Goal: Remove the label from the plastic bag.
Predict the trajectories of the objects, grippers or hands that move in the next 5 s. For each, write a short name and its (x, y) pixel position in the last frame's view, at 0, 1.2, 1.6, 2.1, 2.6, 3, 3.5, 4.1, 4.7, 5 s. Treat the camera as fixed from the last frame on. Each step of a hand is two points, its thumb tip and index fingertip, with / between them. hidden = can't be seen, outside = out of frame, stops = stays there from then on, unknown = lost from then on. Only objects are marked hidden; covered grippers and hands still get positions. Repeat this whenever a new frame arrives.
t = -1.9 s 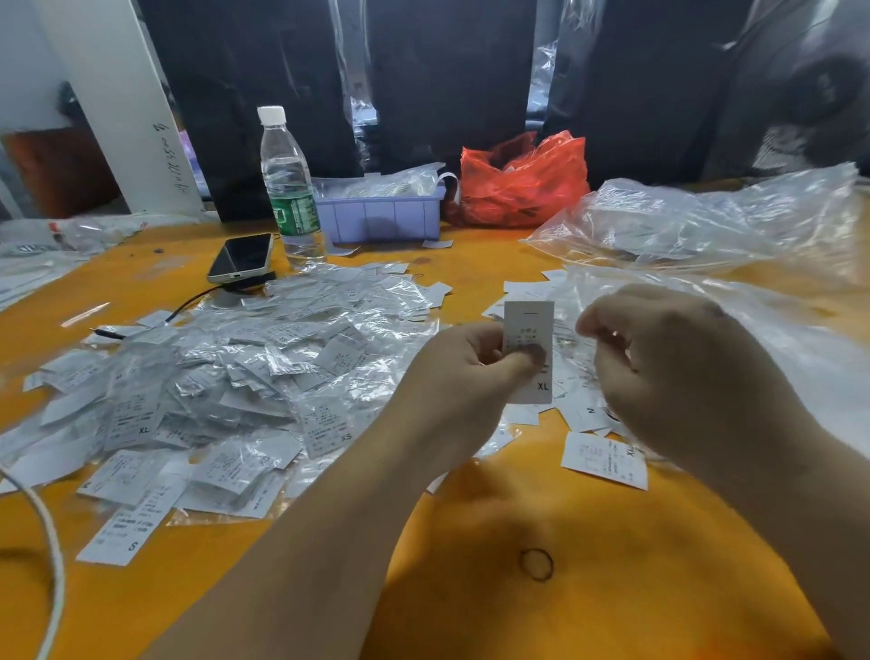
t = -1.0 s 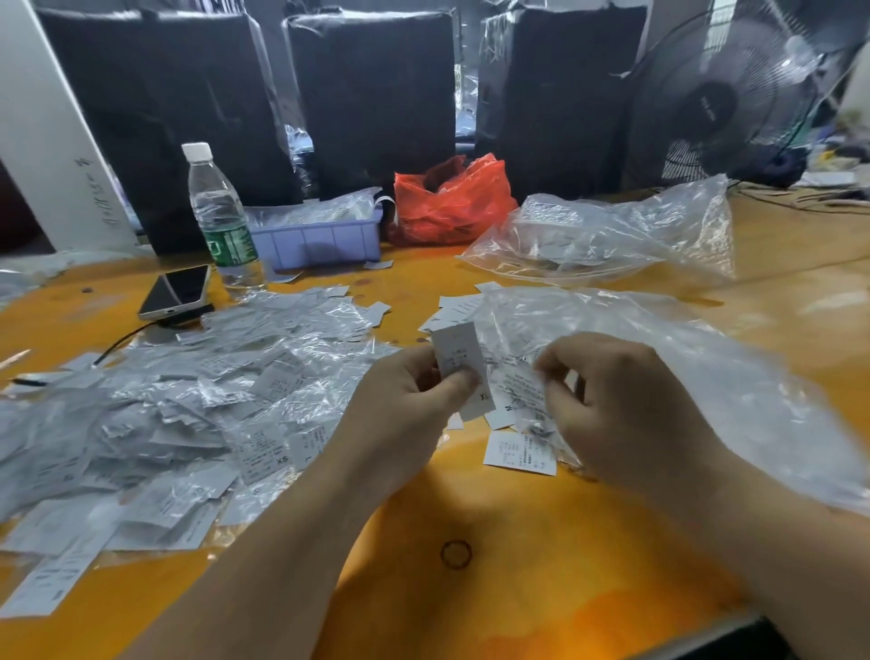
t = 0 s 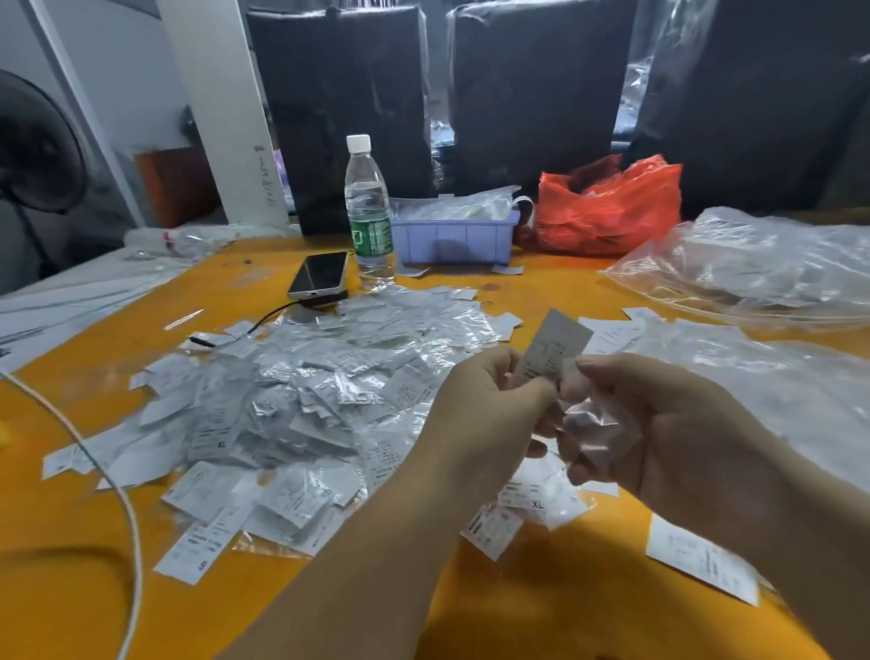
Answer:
white XL label: (549, 352) (507, 327) (511, 330) (523, 316) (500, 321) (500, 336) (527, 353) (513, 341) (506, 331) (507, 332)
small transparent plastic bag: (593, 419) (558, 419) (563, 415) (582, 428) (585, 390) (592, 354) (600, 352) (601, 350) (593, 351) (590, 353)
left hand: (555, 389)/(562, 383) (515, 343)/(532, 337) (520, 341)/(533, 335) (527, 328)/(543, 333) (519, 334)/(524, 329) (519, 342)/(520, 335) (545, 359)/(519, 322) (534, 342)/(505, 322) (524, 334)/(499, 319) (523, 335)/(499, 320)
right hand: (571, 377)/(557, 412) (558, 407)/(560, 415) (574, 416)/(546, 402) (547, 400)/(546, 415) (568, 377)/(559, 378) (608, 352)/(602, 339) (604, 349)/(619, 329) (588, 373)/(590, 340) (589, 355)/(609, 341) (587, 366)/(601, 346)

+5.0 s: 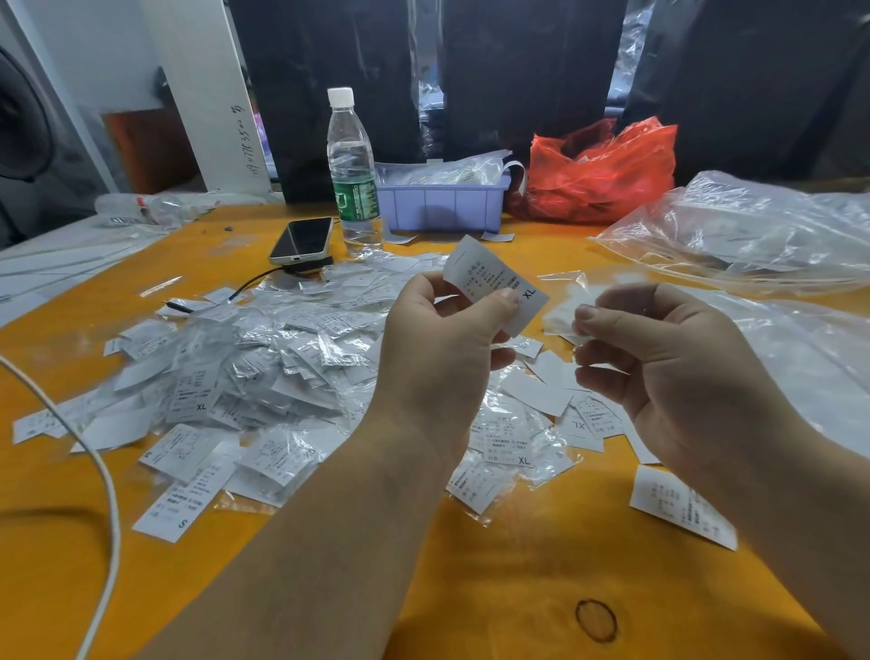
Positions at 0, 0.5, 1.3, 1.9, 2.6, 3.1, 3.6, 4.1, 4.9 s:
white XL label: (495, 286) (492, 285) (489, 283) (491, 281) (513, 291) (532, 301) (560, 315) (588, 331) hidden
small transparent plastic bag: (579, 306) (579, 308) (577, 311) (575, 316) (575, 331) (579, 323) (584, 318) (588, 328) hidden
left hand: (512, 289)/(487, 274) (511, 286)/(487, 277) (505, 285)/(483, 280) (507, 284)/(484, 277) (533, 296)/(511, 294) (547, 302)/(536, 305) (520, 294)/(518, 306) (556, 315)/(549, 324) (468, 354)/(475, 339)
right hand: (576, 319)/(590, 300) (563, 332)/(574, 320) (564, 328)/(574, 319) (559, 338)/(562, 324) (543, 358)/(547, 336) (553, 341)/(561, 330) (560, 330)/(571, 323) (562, 331)/(563, 316) (565, 374)/(554, 337)

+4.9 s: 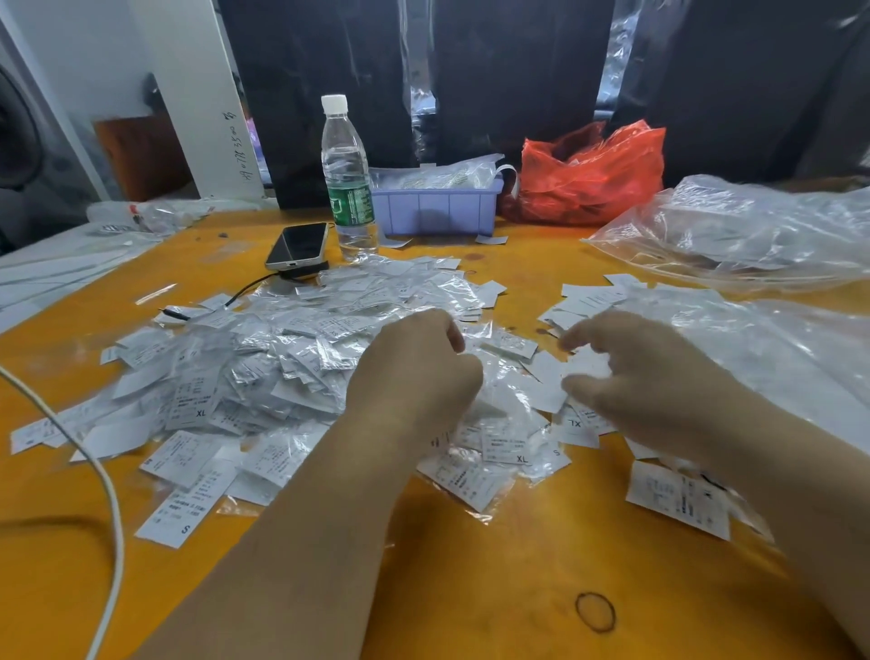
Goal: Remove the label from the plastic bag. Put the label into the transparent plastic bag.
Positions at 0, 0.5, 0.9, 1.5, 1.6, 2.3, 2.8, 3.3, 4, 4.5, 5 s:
white S label: (540, 395) (537, 384) (544, 336) (619, 394) (662, 420) (798, 495) (808, 499) (771, 485) (499, 309) (528, 337) (512, 302)
small transparent plastic bag: hidden hidden hidden hidden hidden hidden hidden hidden (588, 271) (542, 320) (528, 296)
left hand: (465, 356)/(471, 340) (500, 377)/(515, 359) (528, 289)/(527, 349) (580, 380)/(602, 367) (609, 400)/(626, 385) (678, 446)/(703, 446) (679, 449)/(707, 452) (667, 441)/(688, 438) (493, 325)/(523, 291) (523, 294)/(547, 354) (513, 301)/(520, 307)
right hand: (560, 373)/(549, 337) (549, 390)/(551, 396) (547, 355)/(542, 357) (715, 397)/(686, 398) (738, 425)/(718, 422) (735, 451)/(713, 412) (736, 451)/(711, 414) (730, 462)/(711, 421) (578, 243)/(593, 184) (550, 287)/(579, 281) (539, 313)/(561, 262)

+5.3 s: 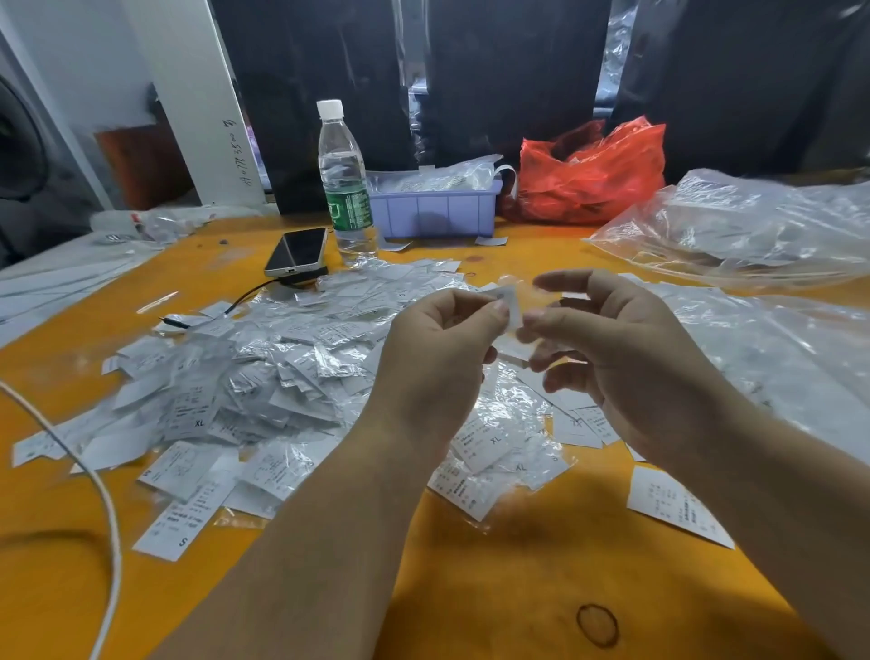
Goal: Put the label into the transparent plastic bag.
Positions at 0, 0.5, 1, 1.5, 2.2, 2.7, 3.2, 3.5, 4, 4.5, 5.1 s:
white S label: (498, 308) (495, 304) (485, 291) (487, 298) (478, 297) (497, 310) (526, 330) (533, 340) (514, 314) (523, 346) (508, 322)
small transparent plastic bag: (523, 310) (534, 318) (558, 324) (555, 320) (554, 320) (567, 318) (571, 305) (569, 307) (574, 311) (576, 292) (575, 298)
left hand: (504, 303)/(511, 312) (529, 313)/(514, 322) (505, 296)/(501, 304) (501, 305)/(503, 286) (488, 299)/(486, 276) (504, 315)/(506, 297) (524, 327)/(538, 339) (520, 339)/(532, 350) (500, 317)/(515, 332) (516, 338)/(515, 361) (499, 317)/(511, 338)
right hand: (519, 321)/(527, 286) (521, 324)/(521, 332) (536, 299)/(567, 324) (534, 310)/(550, 322) (536, 311)/(550, 325) (541, 302)/(556, 320) (557, 290)/(547, 292) (557, 289)/(558, 265) (545, 299)/(556, 274) (553, 284)/(562, 286) (537, 321)/(531, 284)

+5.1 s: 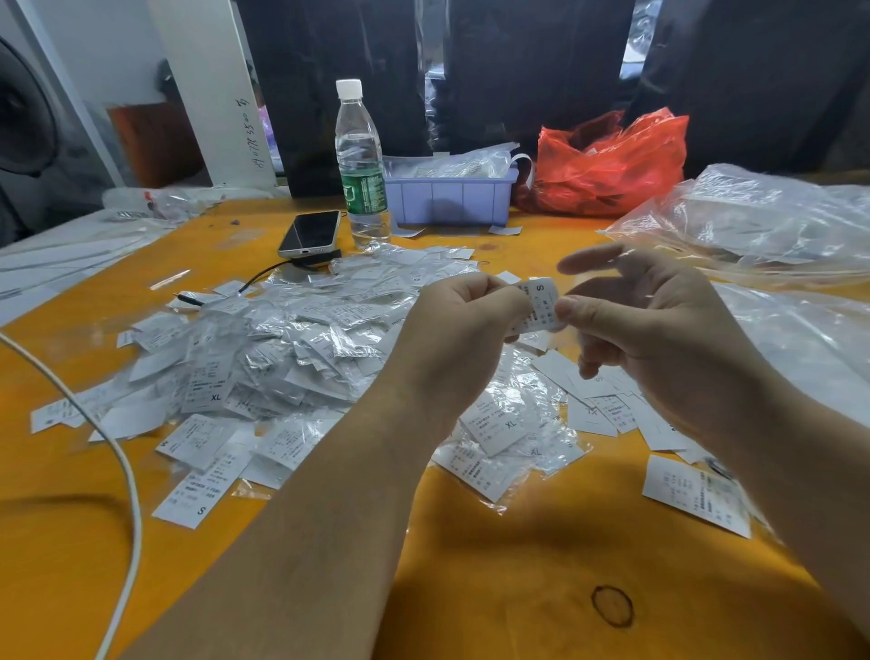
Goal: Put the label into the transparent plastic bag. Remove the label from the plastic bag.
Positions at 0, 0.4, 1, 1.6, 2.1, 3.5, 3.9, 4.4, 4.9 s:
white S label: (530, 306) (542, 297) (552, 308) (577, 321) (526, 325) hidden hidden hidden hidden
small transparent plastic bag: (601, 283) (599, 286) (582, 299) (577, 318) (530, 325) hidden hidden hidden hidden
white XS label: hidden hidden hidden hidden hidden (542, 363) (593, 363) (680, 418) (632, 378)
left hand: (520, 301)/(533, 321) (508, 286)/(518, 295) (508, 301)/(519, 300) (542, 290)/(540, 306) (489, 295)/(503, 310) (543, 329)/(532, 345) (575, 342)/(581, 364) (669, 394)/(696, 405) (630, 358)/(646, 330)
right hand: (562, 304)/(555, 268) (561, 297)/(570, 261) (558, 303)/(565, 268) (549, 320)/(551, 276) (562, 306)/(561, 286) (559, 347)/(536, 325) (680, 358)/(618, 338) (751, 445)/(728, 421) (757, 396)/(729, 342)

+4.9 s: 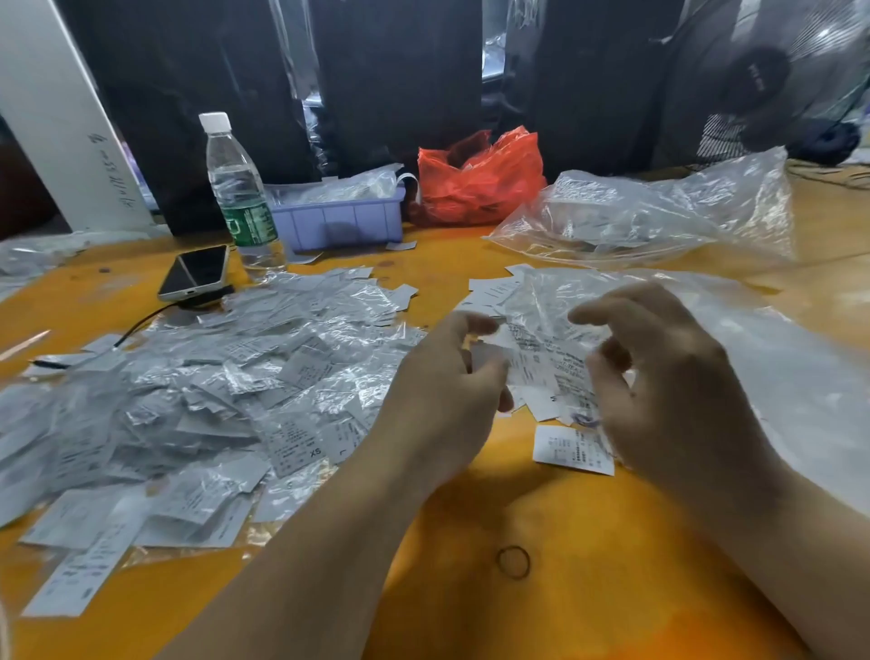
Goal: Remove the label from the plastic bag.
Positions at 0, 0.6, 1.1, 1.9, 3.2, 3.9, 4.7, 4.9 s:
white XS label: (506, 362) hidden hidden (432, 315) (417, 311) (405, 301) (426, 305) (415, 299)
small transparent plastic bag: (578, 361) (470, 291) (471, 312) (476, 283) (476, 296) (471, 303) (483, 294) (476, 297)
left hand: (501, 345)/(511, 319) (448, 280)/(457, 318) (441, 308)/(439, 332) (413, 320)/(430, 308) (390, 307)/(407, 310) (394, 306)/(400, 300) (421, 299)/(426, 298) (406, 294)/(413, 294)
right hand: (601, 359)/(572, 319) (462, 266)/(456, 225) (462, 253)/(449, 287) (456, 285)/(475, 299) (467, 299)/(486, 323) (458, 310)/(467, 324) (456, 283)/(467, 306) (459, 303)/(455, 316)

